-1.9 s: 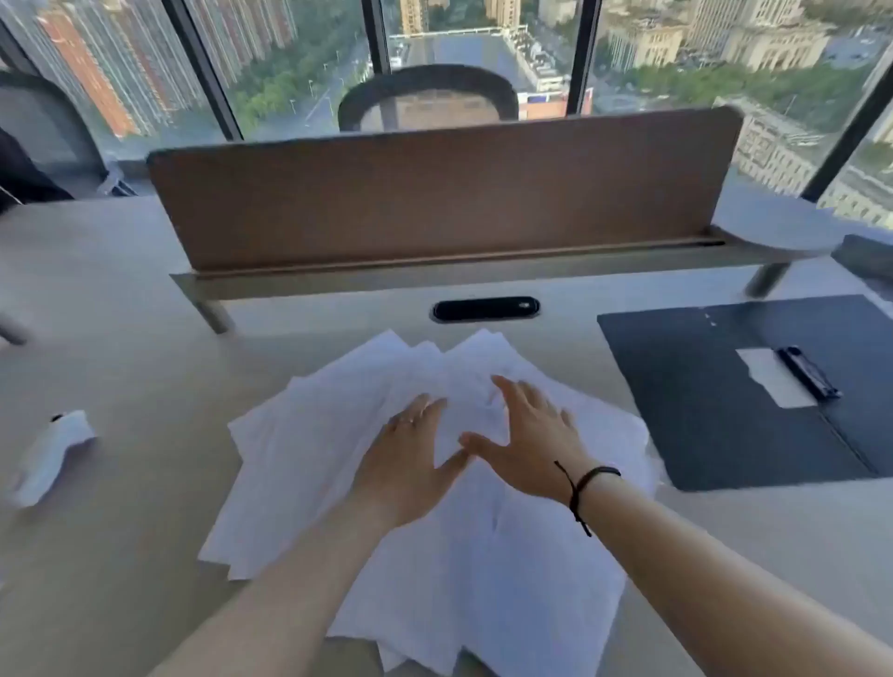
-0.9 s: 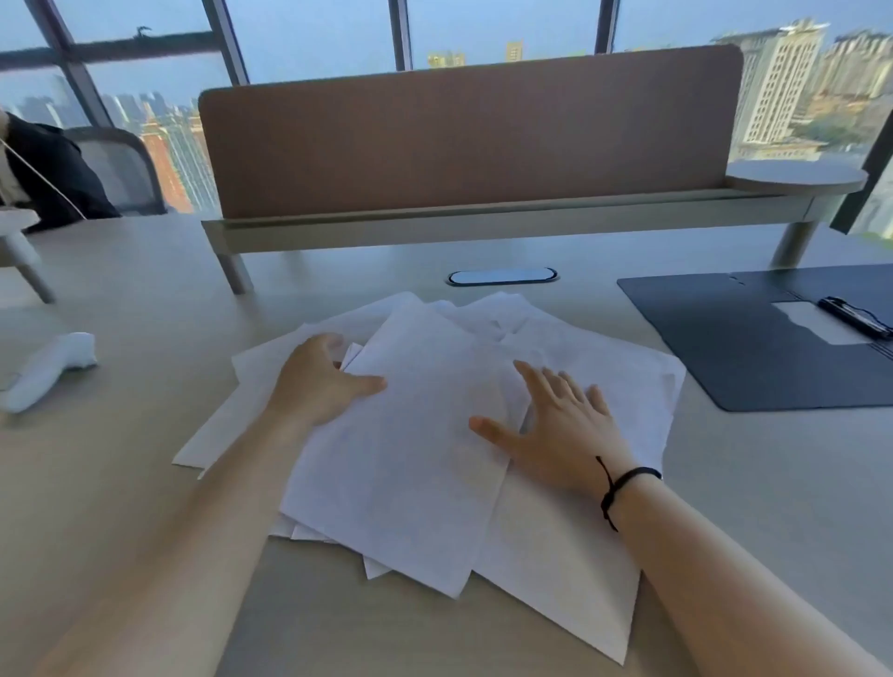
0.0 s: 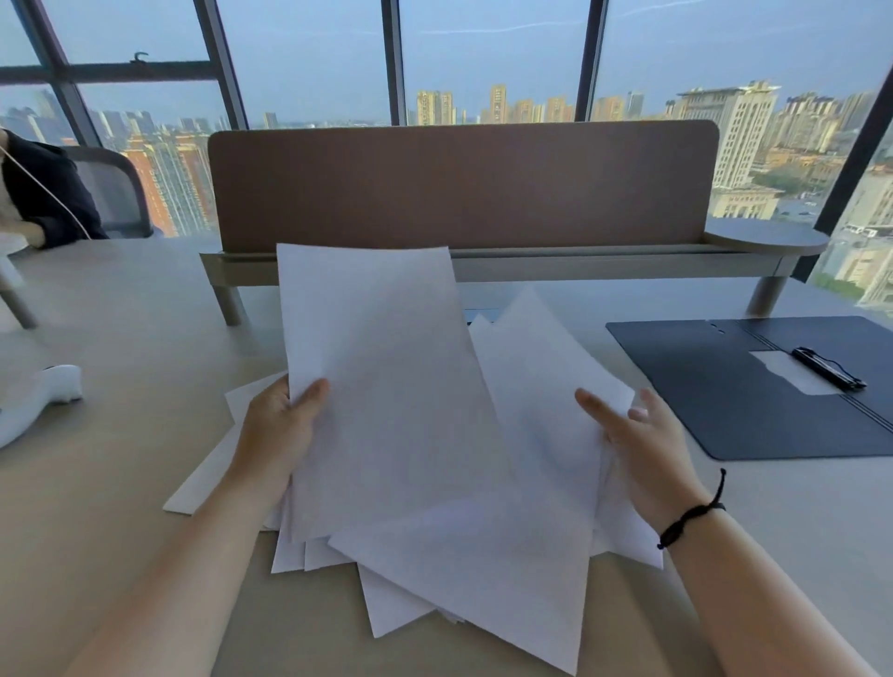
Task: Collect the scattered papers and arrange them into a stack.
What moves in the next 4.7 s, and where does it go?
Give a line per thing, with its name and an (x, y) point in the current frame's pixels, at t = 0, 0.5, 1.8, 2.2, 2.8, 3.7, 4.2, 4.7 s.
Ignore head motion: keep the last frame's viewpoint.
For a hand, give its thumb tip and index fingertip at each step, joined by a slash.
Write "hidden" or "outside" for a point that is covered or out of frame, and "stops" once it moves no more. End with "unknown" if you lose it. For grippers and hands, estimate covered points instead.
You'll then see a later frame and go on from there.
stack of white paper sheets: (391, 398) (351, 389) (444, 424) (448, 314) (453, 448) (289, 339) (282, 336) (296, 346)
left hand: (324, 379)/(338, 376) (297, 366)/(295, 411) (386, 407)/(386, 385) (364, 300)/(352, 293) (378, 404)/(385, 384) (290, 387)/(306, 383) (283, 383)/(299, 374) (287, 385)/(292, 387)
right hand: (579, 397)/(626, 391) (527, 440)/(542, 408) (528, 408)/(575, 359) (534, 309)/(529, 289) (527, 397)/(532, 374) (416, 437)/(446, 377) (456, 415)/(476, 403) (450, 431)/(495, 388)

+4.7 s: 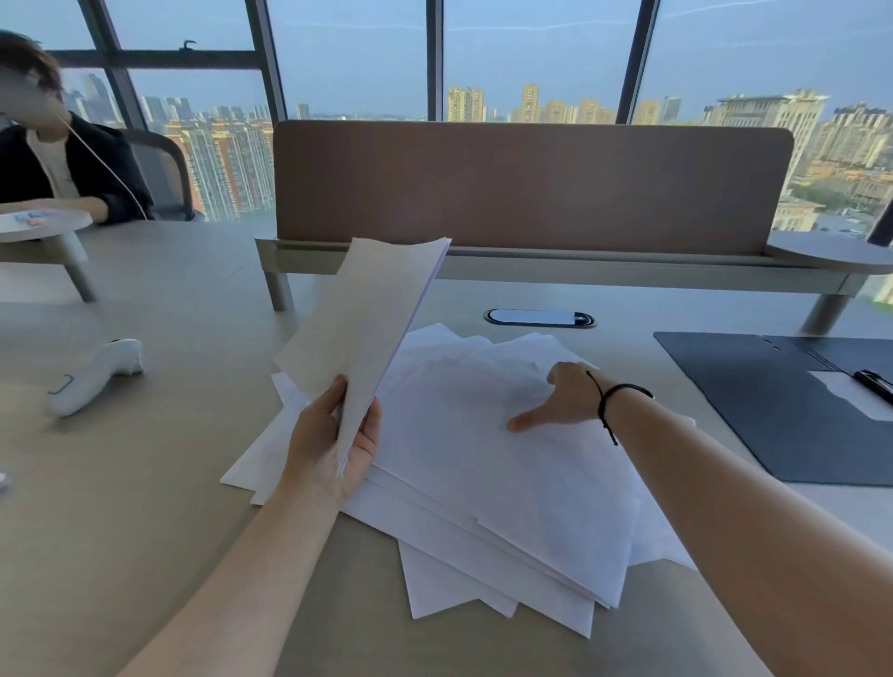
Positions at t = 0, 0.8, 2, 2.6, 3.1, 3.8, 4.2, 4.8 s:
stack of white paper sheets: (366, 335) (370, 335) (396, 340) (400, 418) (481, 485) (496, 504) (491, 519) (499, 524)
left hand: (350, 373)/(357, 376) (354, 376)/(365, 370) (362, 375)/(378, 373) (345, 406)/(341, 408) (421, 440)/(411, 433) (431, 428)/(419, 408) (428, 432)/(384, 401) (419, 444)/(423, 450)
right hand: (505, 430)/(545, 391) (451, 458)/(495, 415) (504, 413)/(515, 406) (620, 445)/(601, 440) (604, 446)/(591, 450) (630, 439)/(611, 446) (634, 430)/(622, 461) (630, 436)/(622, 437)

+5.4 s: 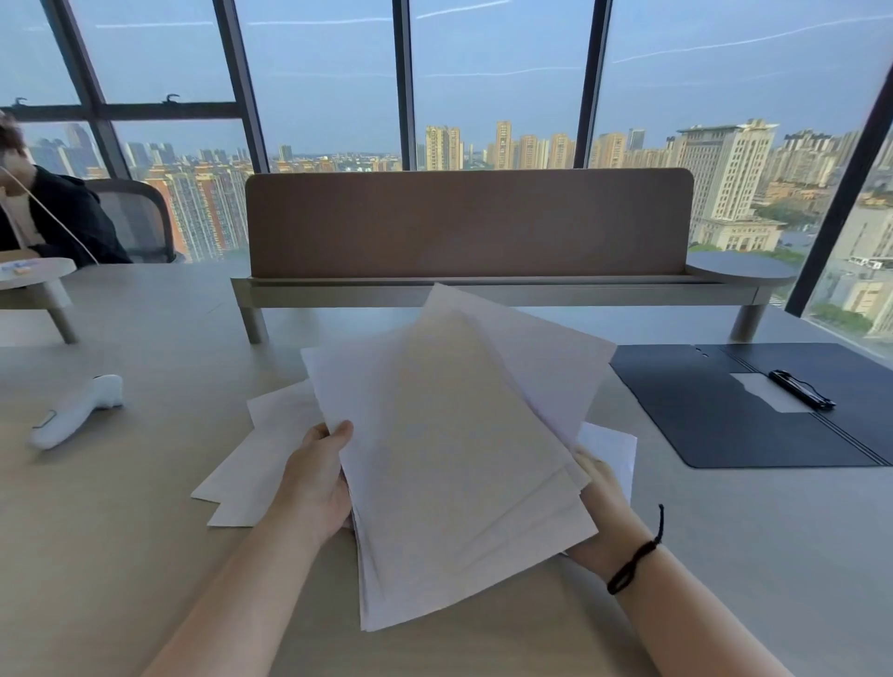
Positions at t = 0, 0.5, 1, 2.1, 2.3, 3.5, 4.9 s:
stack of white paper sheets: (446, 461) (449, 443) (360, 407) (355, 448) (392, 430) (386, 443) (425, 487)
left hand: (352, 429)/(357, 424) (356, 424)/(367, 411) (294, 399)/(286, 391) (292, 397)/(294, 399) (320, 392)/(331, 389) (335, 396)/(351, 401) (363, 426)/(365, 416)
right hand: (532, 438)/(519, 434) (522, 460)/(508, 483) (545, 423)/(571, 413) (509, 399)/(536, 382) (500, 427)/(523, 395) (479, 427)/(501, 404) (522, 417)/(522, 441)

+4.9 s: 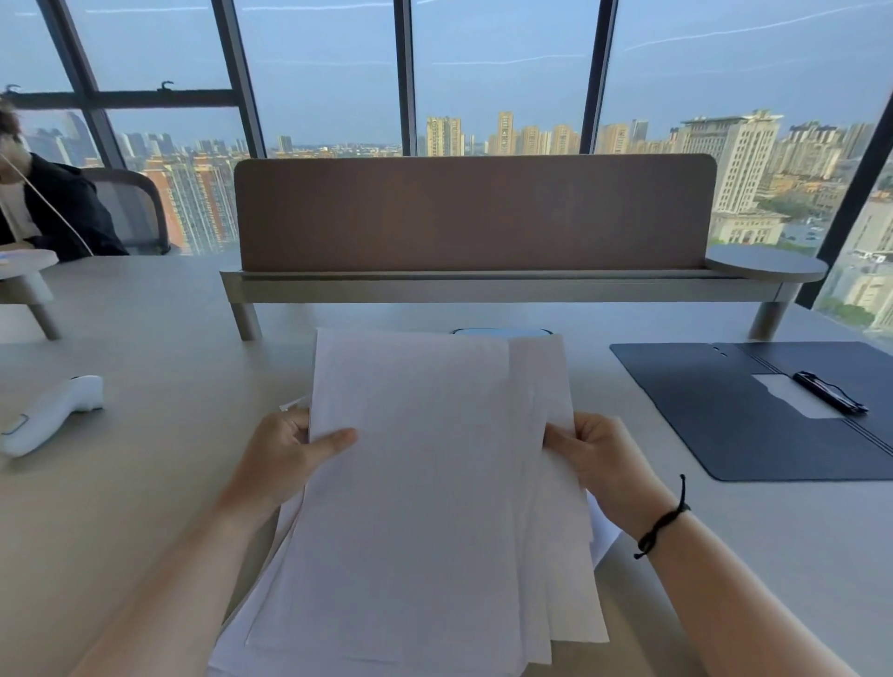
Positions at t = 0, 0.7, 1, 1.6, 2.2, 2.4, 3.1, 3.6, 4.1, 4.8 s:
stack of white paper sheets: (426, 503) (401, 487) (409, 437) (437, 448) (405, 455) (406, 481) (439, 501) (423, 507) (430, 505) (481, 429)
left hand: (358, 434)/(359, 425) (313, 406)/(315, 405) (297, 409)/(299, 405) (354, 419)/(358, 413) (309, 398)/(315, 389) (323, 406)/(331, 400) (376, 419)/(385, 421) (334, 411)/(337, 419) (343, 415)/(349, 413) (348, 394)/(333, 371)
right hand: (532, 424)/(532, 450) (592, 410)/(583, 428) (537, 436)/(530, 421) (481, 465)/(455, 455) (550, 456)/(544, 450) (540, 443)/(529, 442) (534, 443)/(510, 437) (566, 492)/(548, 505) (503, 435)/(503, 465) (557, 390)/(546, 380)

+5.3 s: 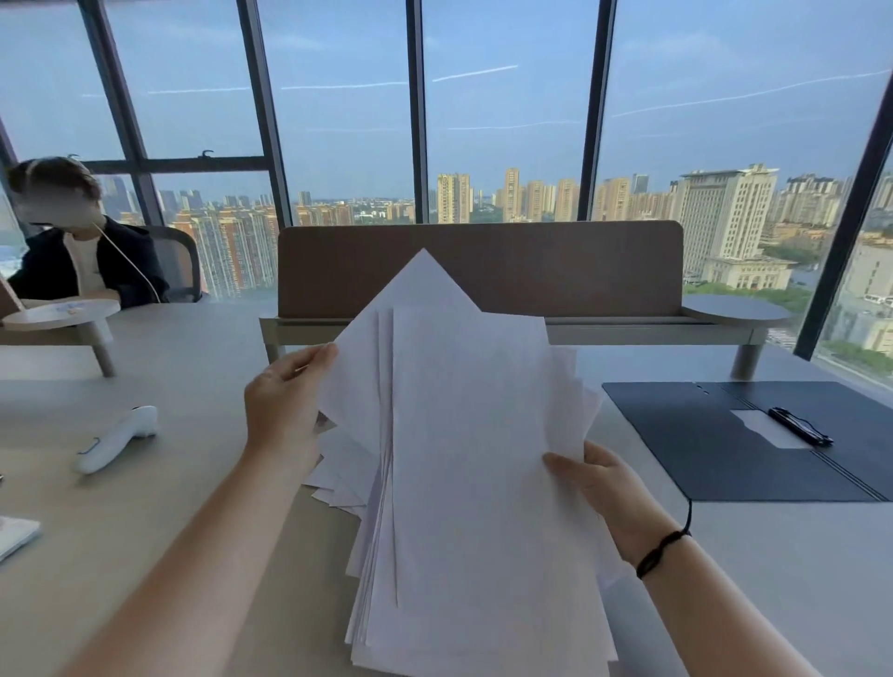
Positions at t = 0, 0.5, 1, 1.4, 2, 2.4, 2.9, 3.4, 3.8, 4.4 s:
stack of white paper sheets: (474, 482) (477, 495) (484, 508) (471, 532) (452, 477) (467, 473) (487, 414) (485, 417) (482, 416) (478, 423)
left hand: (337, 346)/(336, 350) (378, 427)/(396, 442) (332, 437)/(336, 442) (357, 455)/(365, 458) (319, 363)/(341, 362) (415, 426)/(407, 425) (424, 376)/(410, 363) (443, 413)/(444, 410) (429, 330)/(430, 316) (444, 457)/(444, 431)
right hand: (546, 460)/(534, 456) (532, 491)/(522, 479) (543, 489)/(532, 487) (537, 506)/(523, 489) (550, 510)/(532, 494) (548, 447)/(542, 441) (556, 370)/(549, 354) (538, 407)/(532, 405) (556, 326)/(547, 340) (509, 464)/(507, 450)

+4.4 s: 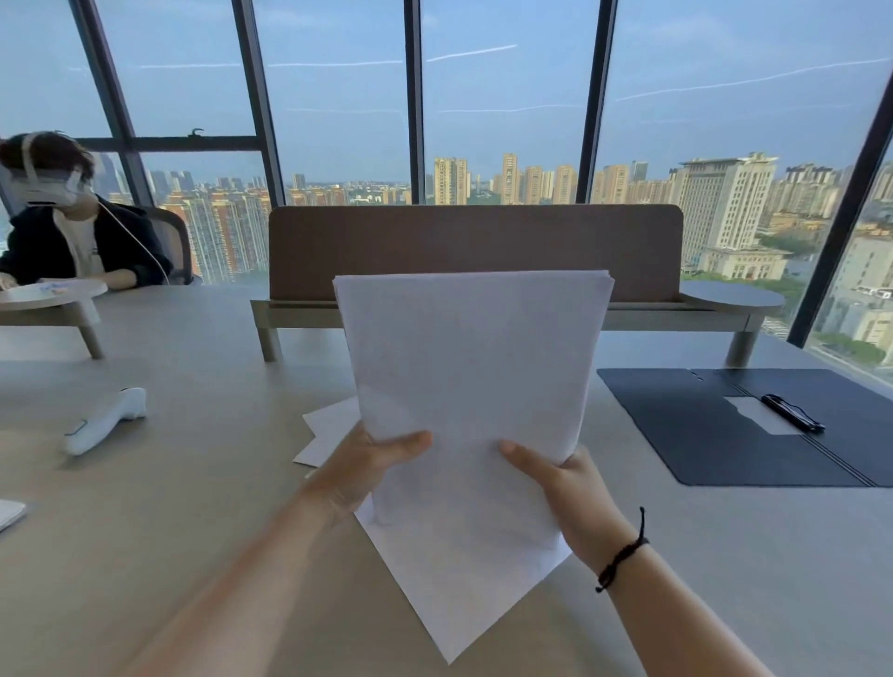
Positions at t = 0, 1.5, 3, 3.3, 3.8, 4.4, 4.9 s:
stack of white paper sheets: (472, 405) (336, 374) (308, 380) (317, 375) (357, 365) (349, 371) (437, 429)
left hand: (437, 438)/(437, 413) (339, 410)/(342, 410) (289, 417)/(318, 414) (303, 415)/(324, 408) (338, 407)/(349, 402) (335, 408)/(351, 406) (386, 429)/(388, 419)
right hand: (503, 446)/(501, 432) (395, 383)/(417, 373) (537, 478)/(540, 493) (518, 489)/(526, 511) (519, 449)/(525, 469) (480, 484)/(471, 488) (543, 451)/(530, 444)

